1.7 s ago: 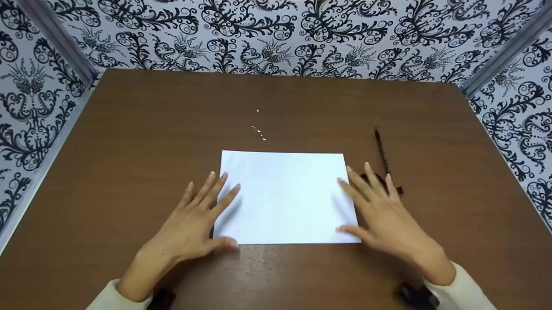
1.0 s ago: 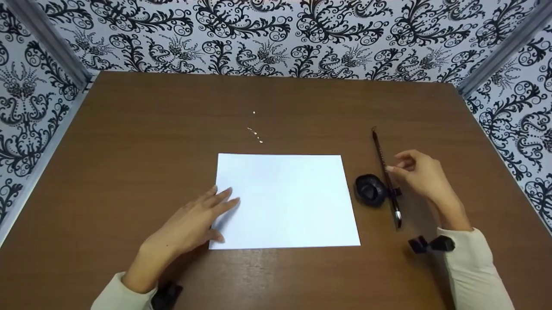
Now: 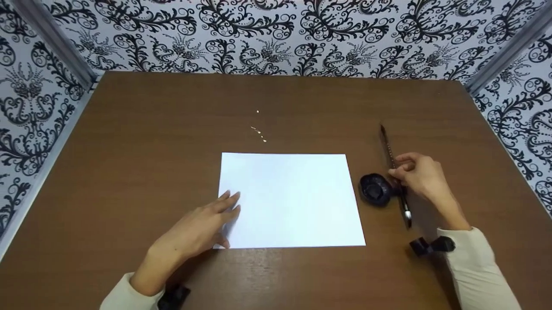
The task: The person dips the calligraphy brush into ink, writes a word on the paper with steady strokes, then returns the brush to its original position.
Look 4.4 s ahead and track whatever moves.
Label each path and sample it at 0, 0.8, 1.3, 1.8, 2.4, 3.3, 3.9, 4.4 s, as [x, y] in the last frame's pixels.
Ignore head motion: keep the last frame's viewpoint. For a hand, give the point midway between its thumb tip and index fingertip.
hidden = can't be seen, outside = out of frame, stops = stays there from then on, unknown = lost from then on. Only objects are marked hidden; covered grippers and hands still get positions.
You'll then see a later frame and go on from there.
dark wooden calligraphy brush: [395, 174] [426, 134] [409, 136] [419, 133] [360, 116] [276, 118] [271, 122] [267, 125]
right hand: [396, 167] [416, 146] [401, 149] [408, 146] [347, 128] [272, 125] [267, 131] [263, 134]

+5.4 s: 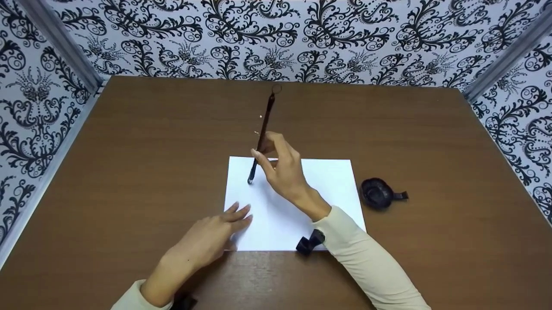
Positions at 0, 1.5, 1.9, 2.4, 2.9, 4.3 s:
dark wooden calligraphy brush: [262, 138] [274, 130] [272, 131] [272, 130] [270, 131] [269, 134]
right hand: [258, 147] [268, 138] [268, 139] stops

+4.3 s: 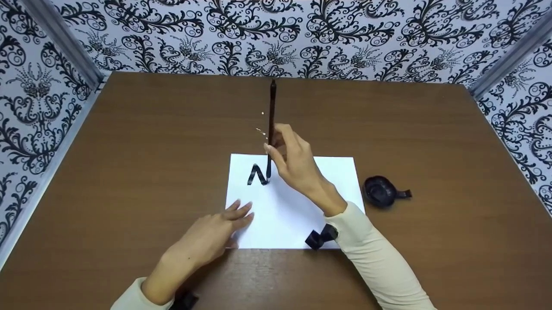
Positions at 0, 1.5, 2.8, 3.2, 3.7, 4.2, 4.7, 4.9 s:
dark wooden calligraphy brush: [271, 131] [285, 123] [311, 122] [308, 124] [305, 125] stops
right hand: [268, 141] [281, 130] [303, 130] [301, 133] [297, 135] stops

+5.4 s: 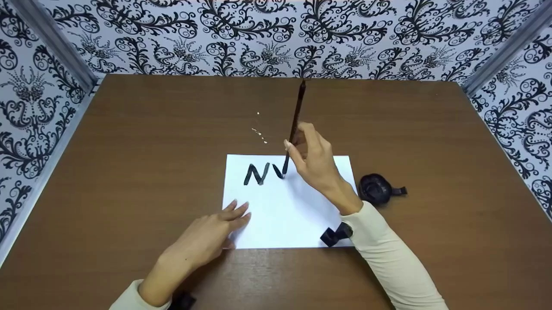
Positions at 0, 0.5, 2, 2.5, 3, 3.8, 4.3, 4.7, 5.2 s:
dark wooden calligraphy brush: [294, 128] [292, 131] [299, 126] [304, 122] [307, 121] [321, 116] [325, 124] [323, 123] [320, 124]
right hand: [290, 138] [289, 142] [295, 135] [300, 132] [303, 130] [314, 123] [319, 132] [317, 132] [314, 133]

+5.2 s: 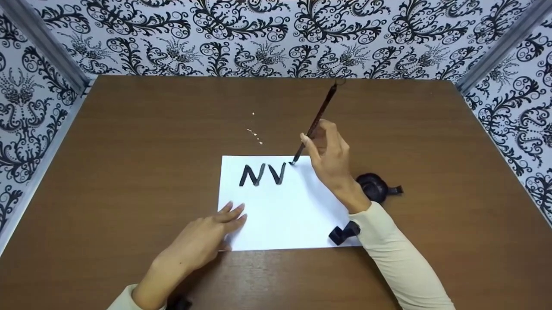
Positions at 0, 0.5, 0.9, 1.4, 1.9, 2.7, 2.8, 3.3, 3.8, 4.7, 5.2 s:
dark wooden calligraphy brush: [315, 124] [313, 124] [311, 126] [307, 128] [305, 130] [305, 132] [311, 130] [326, 120] [321, 123] [315, 127] [310, 130]
right hand: [309, 133] [308, 135] [307, 135] [304, 137] [302, 141] [303, 143] [308, 139] [320, 130] [316, 132] [312, 136] [307, 141]

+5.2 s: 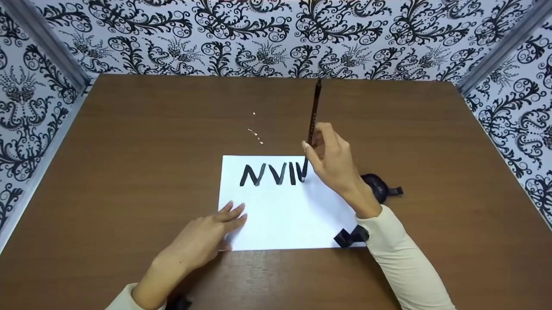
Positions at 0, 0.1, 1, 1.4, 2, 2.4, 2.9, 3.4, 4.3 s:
dark wooden calligraphy brush: [311, 130] [311, 130] [320, 123] [317, 125] [317, 124] [315, 126] [309, 131] [302, 135] [351, 124]
right hand: [308, 141] [308, 141] [315, 133] [313, 134] [315, 133] [313, 135] [309, 140] [302, 145] [340, 135]

